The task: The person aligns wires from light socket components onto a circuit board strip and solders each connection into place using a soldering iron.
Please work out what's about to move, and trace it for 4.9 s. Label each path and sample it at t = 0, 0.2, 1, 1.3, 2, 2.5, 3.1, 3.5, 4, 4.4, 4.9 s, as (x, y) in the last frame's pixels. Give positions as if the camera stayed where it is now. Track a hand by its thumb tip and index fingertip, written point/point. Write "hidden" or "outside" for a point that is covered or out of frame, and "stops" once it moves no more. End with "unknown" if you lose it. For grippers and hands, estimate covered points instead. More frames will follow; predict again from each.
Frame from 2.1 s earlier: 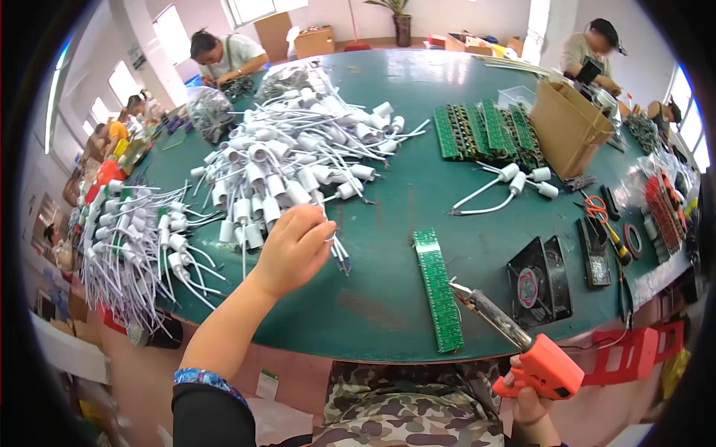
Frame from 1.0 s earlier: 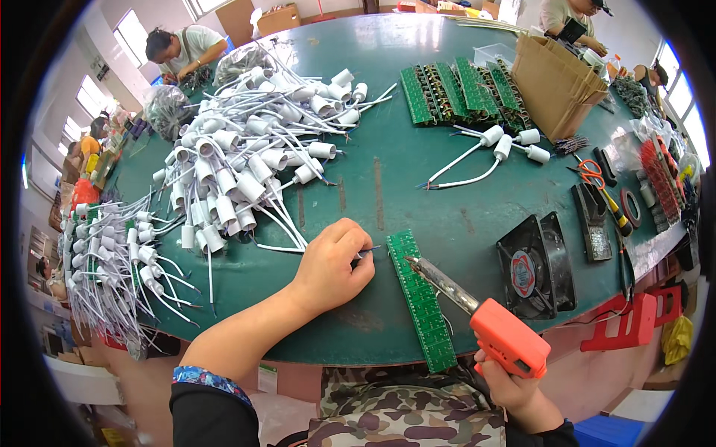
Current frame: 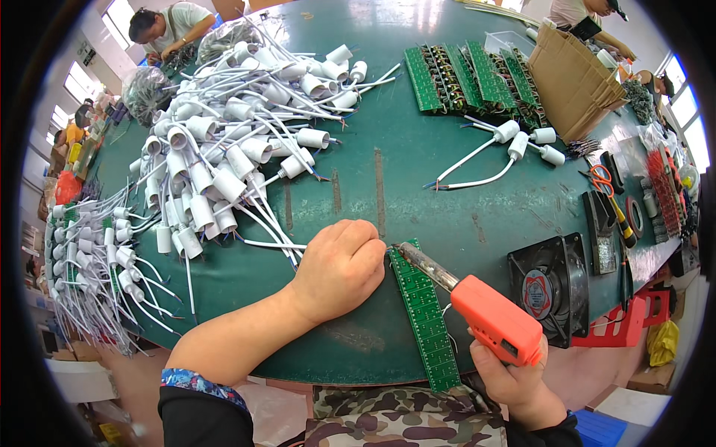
orange soldering gun: (479, 306) (477, 306) (485, 308) (490, 306) (479, 304) (490, 308) (483, 306) (479, 306) (501, 314) (503, 324) (520, 355)
right hand: (466, 351)/(492, 306) (465, 352)/(490, 305) (470, 354)/(492, 313) (471, 354)/(491, 314) (467, 349)/(489, 305) (472, 354)/(493, 316) (468, 352)/(493, 307) (468, 353)/(493, 306) (487, 356)/(495, 329) (475, 376)/(503, 336) (503, 393)/(509, 362)

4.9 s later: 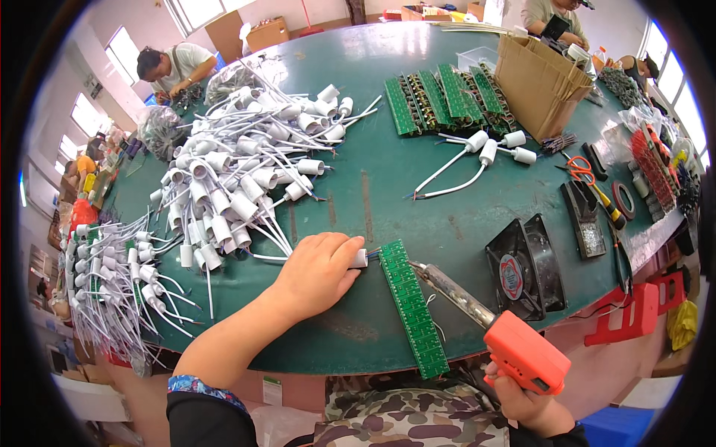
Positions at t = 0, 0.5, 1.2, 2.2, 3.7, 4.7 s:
orange soldering gun: (509, 340) (537, 348) (532, 350) (523, 349) (489, 320) (467, 307)
white light socket with wire: (357, 258) (368, 220) (369, 231) stops
white light socket with wire: (299, 188) (299, 188) (319, 201) (322, 241) stops
left hand: (353, 272)/(361, 243) (366, 238)/(384, 226) (319, 210)/(317, 183) (348, 276)/(353, 266) (376, 268)/(378, 261) (380, 270)/(386, 261)
right hand: (496, 378)/(500, 348) (512, 396)/(510, 351) (523, 391)/(520, 352) (512, 383)/(508, 356) (472, 361)/(478, 347) (459, 348)/(479, 308)

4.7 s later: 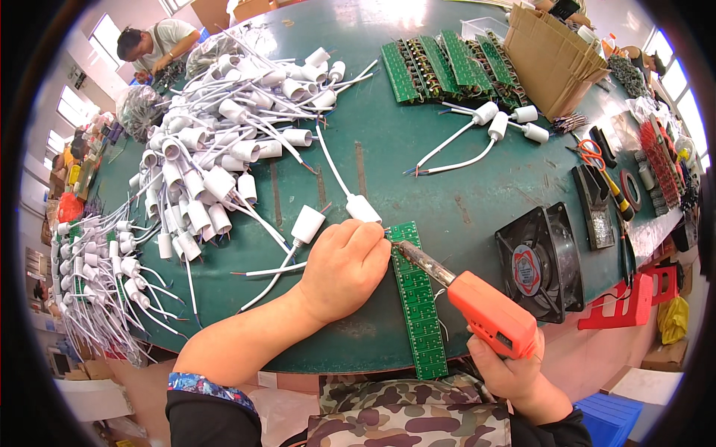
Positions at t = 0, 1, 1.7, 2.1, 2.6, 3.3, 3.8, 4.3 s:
orange soldering gun: (474, 301) (474, 300) (493, 306) (492, 308) (493, 310) (483, 304) (474, 303) (480, 306)
right hand: (465, 345)/(488, 302) (463, 345)/(487, 301) (472, 352)/(495, 313) (476, 352)/(497, 317) (475, 353)/(502, 313) (471, 345)/(496, 306) stops

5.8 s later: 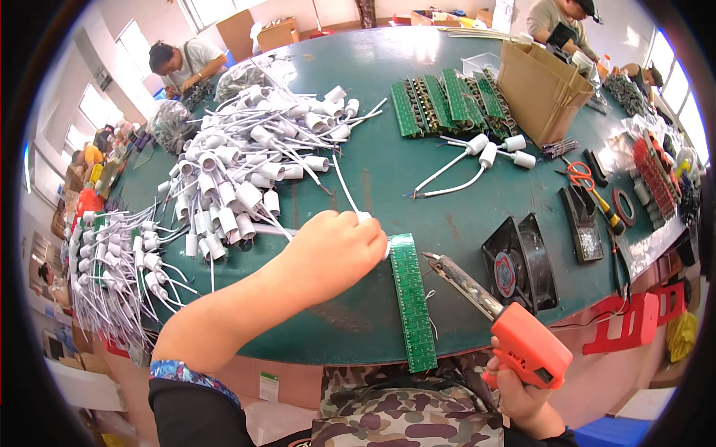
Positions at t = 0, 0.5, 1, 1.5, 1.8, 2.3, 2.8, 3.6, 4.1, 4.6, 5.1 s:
orange soldering gun: (514, 332) (532, 329) (543, 338) (528, 343) (513, 342) (531, 346) (521, 347) (486, 336) (473, 326) (468, 324) (467, 323)
white light socket with wire: (367, 221) (395, 225) (391, 225) (372, 235) stops
white light socket with wire: (380, 247) (375, 225) (377, 233) (365, 241) stops
white light socket with wire: (320, 235) (320, 235) (320, 235) (323, 229) (342, 244) hidden hidden hidden hidden hidden hidden
left hand: (359, 255)/(371, 239) (355, 211)/(370, 201) (390, 200)/(378, 189) (329, 226)/(318, 211) (350, 251)/(352, 231) (412, 236)/(411, 232) (387, 256)/(389, 251) (377, 276)/(381, 271) stops
right hand: (499, 371)/(503, 343) (514, 374)/(525, 336) (522, 381)/(534, 337) (514, 385)/(513, 348) (497, 382)/(499, 349) (510, 387)/(513, 350) (505, 383)/(505, 349) (468, 372)/(473, 360) (458, 361)/(479, 326) stops

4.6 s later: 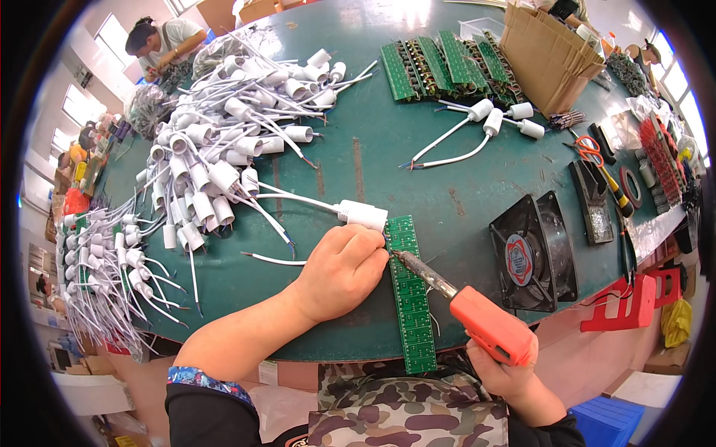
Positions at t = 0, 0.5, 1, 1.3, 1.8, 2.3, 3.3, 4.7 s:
orange soldering gun: (475, 313) (474, 312) (491, 316) (489, 318) (481, 316) (477, 316) (483, 322) (492, 318)
right hand: (462, 352)/(485, 314) (462, 352)/(487, 317) (472, 356)/(483, 339) (471, 357)/(485, 330) (466, 355)/(490, 317) (462, 356)/(486, 316) (467, 360)/(492, 323) (472, 361)/(501, 322)

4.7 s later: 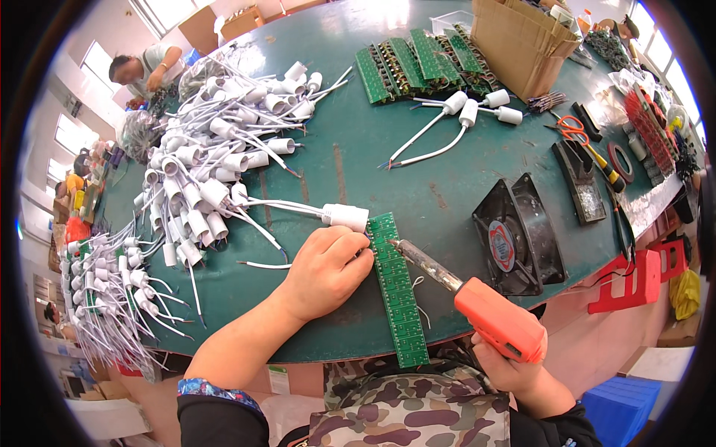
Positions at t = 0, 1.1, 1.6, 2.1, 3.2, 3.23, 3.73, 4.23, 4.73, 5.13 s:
orange soldering gun: (482, 307) (503, 320) (517, 318) (521, 321) (537, 326) (538, 326) (536, 324) (531, 330) (533, 325) (545, 320)
green circuit board strip: (398, 289) (398, 289) (386, 291) (387, 290) (385, 287) (384, 287) (384, 288) (377, 280) (377, 281) (399, 294)
white light socket with wire: (348, 217) (341, 220) (369, 201) (373, 208) (378, 213) (379, 213) (370, 207) (370, 194) (369, 192) (373, 208)
white light socket with wire: (340, 222) (340, 229) (351, 215) hidden hidden hidden (349, 213) (349, 207) (356, 215) (353, 230)
white light socket with wire: hidden (344, 254) (341, 245) (340, 246) (346, 242) (345, 242) (345, 239) (344, 235) (347, 239) hidden
left hand: (359, 264)/(367, 256) (343, 232)/(324, 197) (357, 196)/(349, 144) (368, 200)/(369, 149) (390, 201)/(387, 192) (390, 201)/(388, 192) (357, 197)/(385, 138) (311, 175)/(301, 154) (350, 260)/(368, 208) (376, 307)/(409, 278)
right hand: (466, 351)/(491, 310) (482, 363)/(505, 327) (496, 363)/(501, 333) (508, 361)/(511, 329) (520, 365)/(522, 326) (521, 365)/(523, 326) (523, 365)/(525, 324) (517, 368)/(519, 328) (520, 367)/(522, 327) (525, 367)/(528, 324)

